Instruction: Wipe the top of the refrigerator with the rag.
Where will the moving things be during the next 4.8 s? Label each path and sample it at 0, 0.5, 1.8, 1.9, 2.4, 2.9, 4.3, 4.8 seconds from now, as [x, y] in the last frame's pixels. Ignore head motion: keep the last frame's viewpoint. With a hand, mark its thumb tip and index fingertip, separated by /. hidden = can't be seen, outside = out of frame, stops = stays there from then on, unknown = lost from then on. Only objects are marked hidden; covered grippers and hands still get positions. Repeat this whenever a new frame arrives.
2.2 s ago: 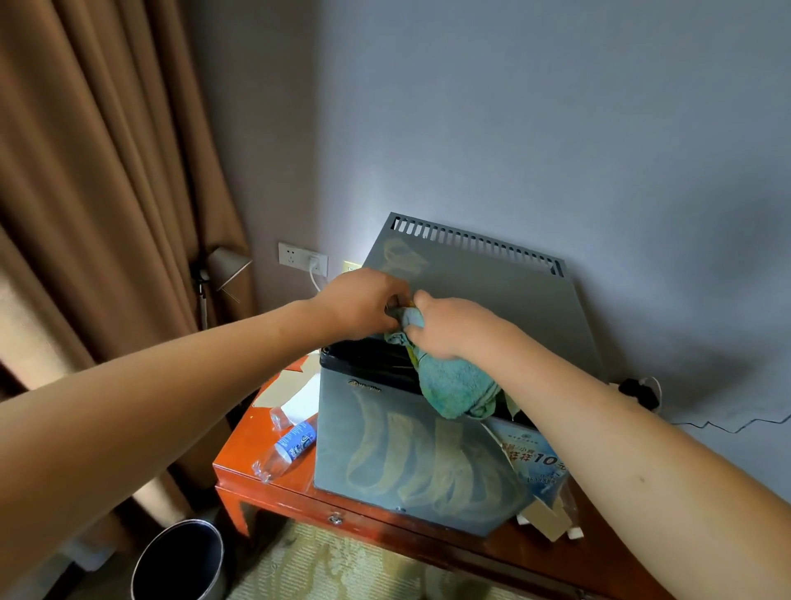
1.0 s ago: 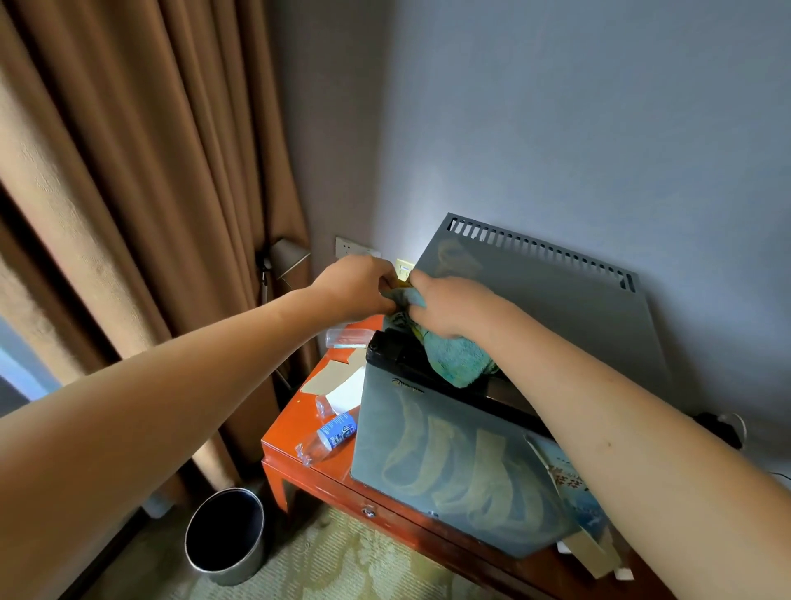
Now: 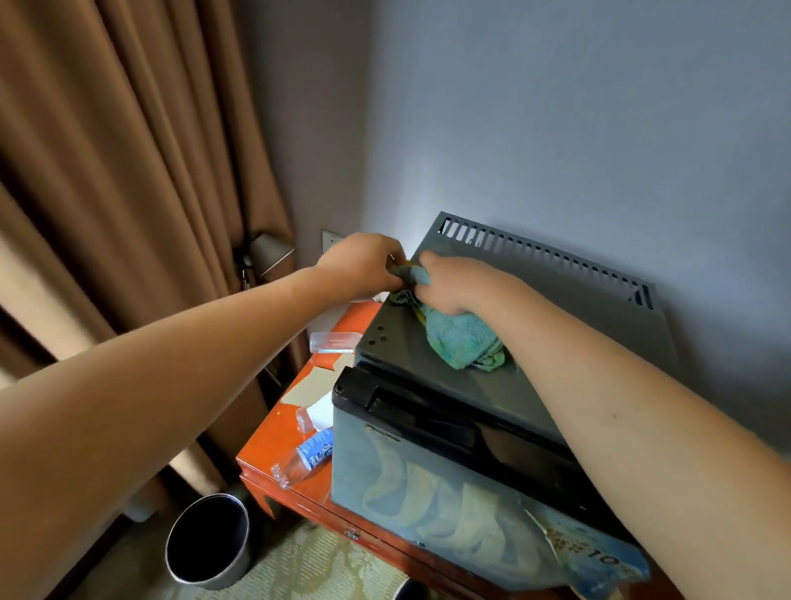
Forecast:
green and yellow rag: [454, 328] [454, 354] [512, 296] [512, 298] [496, 360] [493, 346] [472, 356] [492, 298]
left hand: [401, 279]/[403, 265] [398, 304]/[399, 289] [482, 244]/[485, 232] [481, 247]/[482, 235] [455, 298]/[457, 282] [451, 288]/[454, 274] [430, 293]/[430, 282] [445, 248]/[443, 242]
right hand: [418, 285]/[424, 262] [420, 308]/[426, 272] [503, 257]/[507, 234] [503, 260]/[507, 232] [483, 313]/[488, 283] [477, 298]/[484, 266] [458, 310]/[458, 272] [468, 256]/[468, 229]

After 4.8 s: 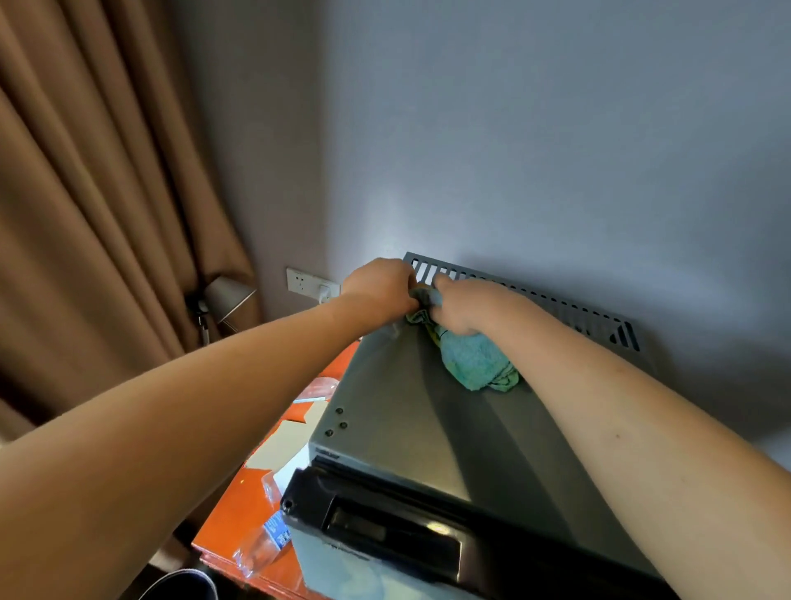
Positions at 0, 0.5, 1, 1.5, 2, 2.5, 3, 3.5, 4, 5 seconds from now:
green and yellow rag: [468, 350] [449, 324] [459, 359] [440, 328] [440, 400] [431, 373] [402, 281] [401, 277] [489, 299] [612, 372]
left hand: [412, 297]/[411, 290] [397, 278]/[394, 270] [403, 304]/[396, 297] [393, 282]/[390, 272] [379, 341]/[376, 327] [374, 316]/[374, 306] [361, 255]/[355, 251] [363, 249]/[354, 251] [463, 264]/[452, 262] [583, 334]/[571, 326]
right hand: [438, 304]/[437, 273] [427, 284]/[424, 260] [434, 313]/[426, 277] [419, 288]/[414, 261] [408, 350]/[406, 315] [402, 319]/[413, 311] [379, 253]/[389, 243] [375, 256]/[393, 246] [472, 275]/[488, 272] [594, 341]/[619, 334]

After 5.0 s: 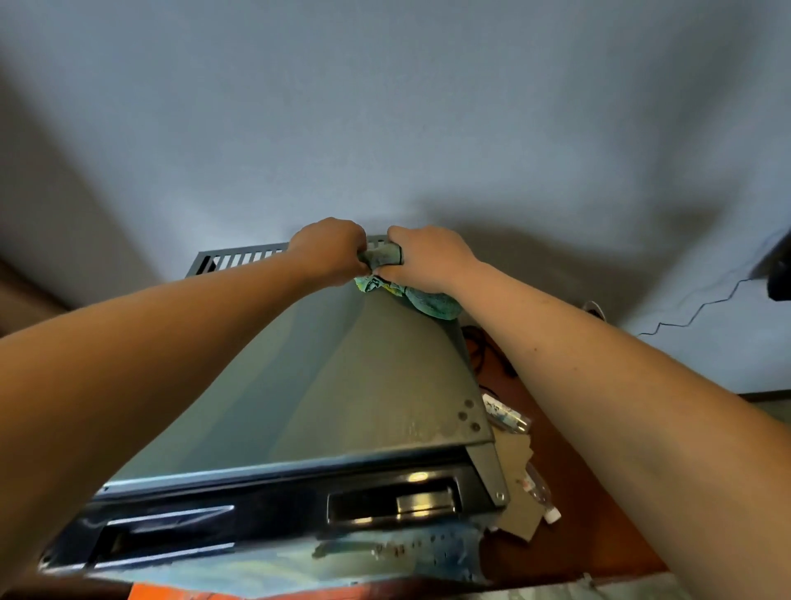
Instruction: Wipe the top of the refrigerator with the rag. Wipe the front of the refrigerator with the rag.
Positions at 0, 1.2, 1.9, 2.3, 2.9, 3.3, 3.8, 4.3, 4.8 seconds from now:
green and yellow rag: [403, 288] [198, 512] outside outside outside outside [316, 599] outside outside
left hand: [365, 266]/[353, 263] [15, 509]/[18, 445] outside outside [342, 585]/[331, 593] [273, 589]/[273, 591] [257, 593]/[260, 592] [263, 595]/[274, 597] [294, 581]/[298, 585]
right hand: [377, 268]/[397, 253] [93, 534]/[125, 422] outside [281, 516]/[270, 535] [260, 489]/[295, 468] [263, 487]/[297, 465] [267, 487]/[300, 468] stops

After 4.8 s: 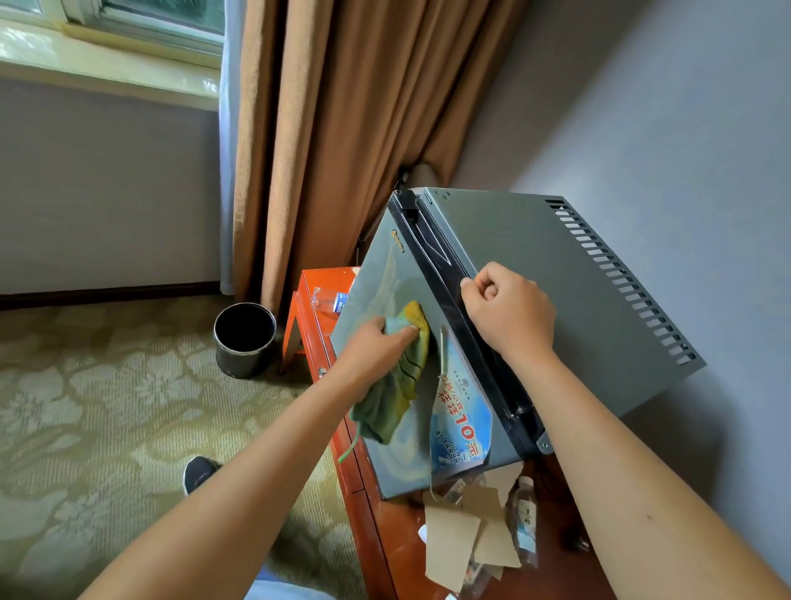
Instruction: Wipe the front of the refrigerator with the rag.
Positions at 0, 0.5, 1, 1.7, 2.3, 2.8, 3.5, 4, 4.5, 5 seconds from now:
green and yellow rag: [395, 374] [406, 356] [397, 325] [386, 294] [373, 280] [371, 264] [385, 249] [362, 228] [371, 234] [372, 236]
left hand: [414, 323]/[402, 333] [426, 303]/[415, 310] [403, 275]/[398, 288] [393, 246]/[387, 261] [381, 235]/[377, 249] [368, 226]/[368, 238] [381, 218]/[372, 232] [350, 196]/[344, 209] [386, 233]/[363, 225] [385, 223]/[364, 225]
right hand: [472, 279]/[486, 301] [472, 280]/[488, 302] [471, 280]/[488, 302] [433, 213]/[447, 235] [431, 219]/[444, 240] stops

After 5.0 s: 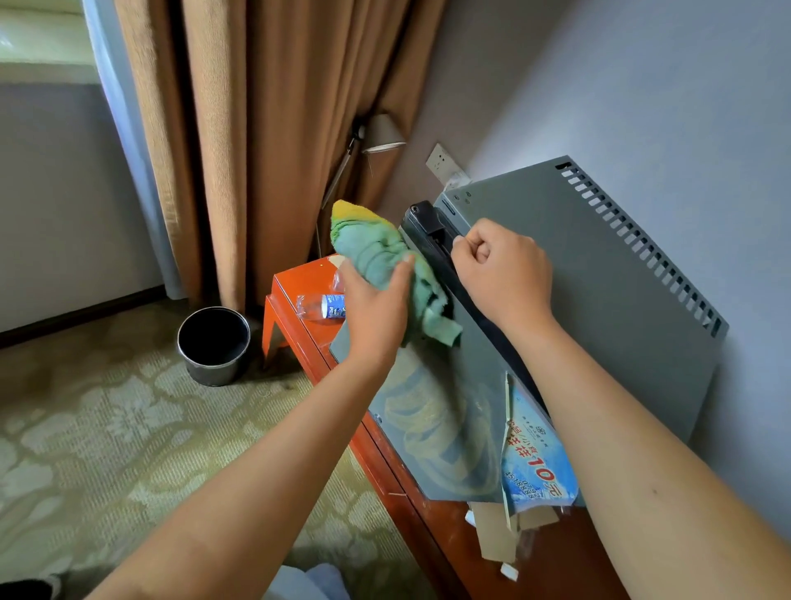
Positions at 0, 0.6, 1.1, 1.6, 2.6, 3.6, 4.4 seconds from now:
green and yellow rag: [391, 268] [386, 264] [387, 264] [381, 261] [341, 238] [387, 283] [392, 329]
left hand: [407, 254]/[373, 252] [415, 278]/[376, 261] [412, 278]/[369, 257] [407, 275]/[371, 259] [366, 243]/[334, 239] [393, 266]/[375, 268] [391, 304]/[371, 310]

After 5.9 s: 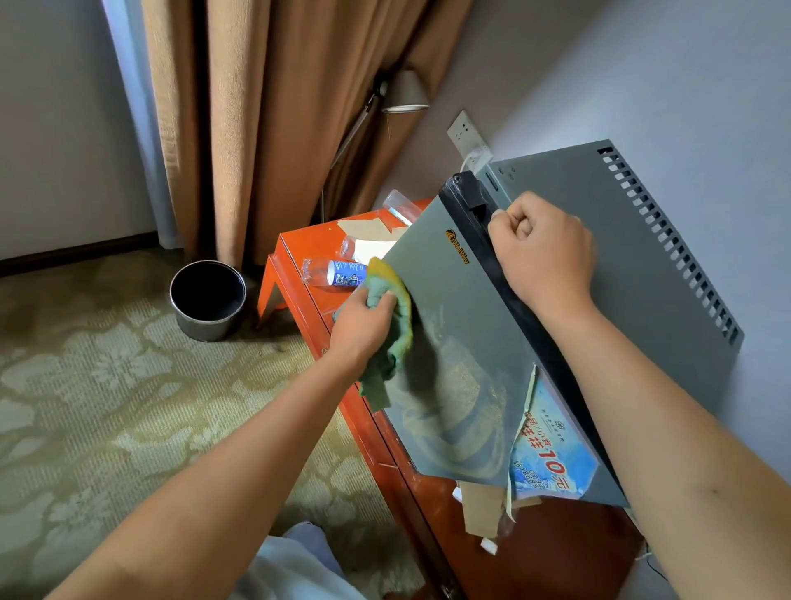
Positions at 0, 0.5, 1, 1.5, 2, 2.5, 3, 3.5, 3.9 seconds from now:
green and yellow rag: [389, 327] [396, 310] [389, 338] [396, 335] [408, 352] [443, 387] [469, 411] [494, 443] [480, 466]
left hand: [393, 292]/[394, 304] [400, 273]/[399, 277] [397, 305]/[382, 303] [400, 301]/[391, 309] [416, 323]/[403, 330] [451, 356]/[432, 363] [479, 376]/[458, 383] [504, 408]/[487, 412] [489, 432]/[475, 435]
right hand: [507, 214]/[522, 238] [505, 213]/[523, 236] [506, 214]/[523, 235] [507, 213]/[522, 236] [507, 214]/[522, 237] [509, 215]/[523, 238] [523, 285]/[538, 292] [547, 334]/[555, 336] [549, 337]/[555, 337]

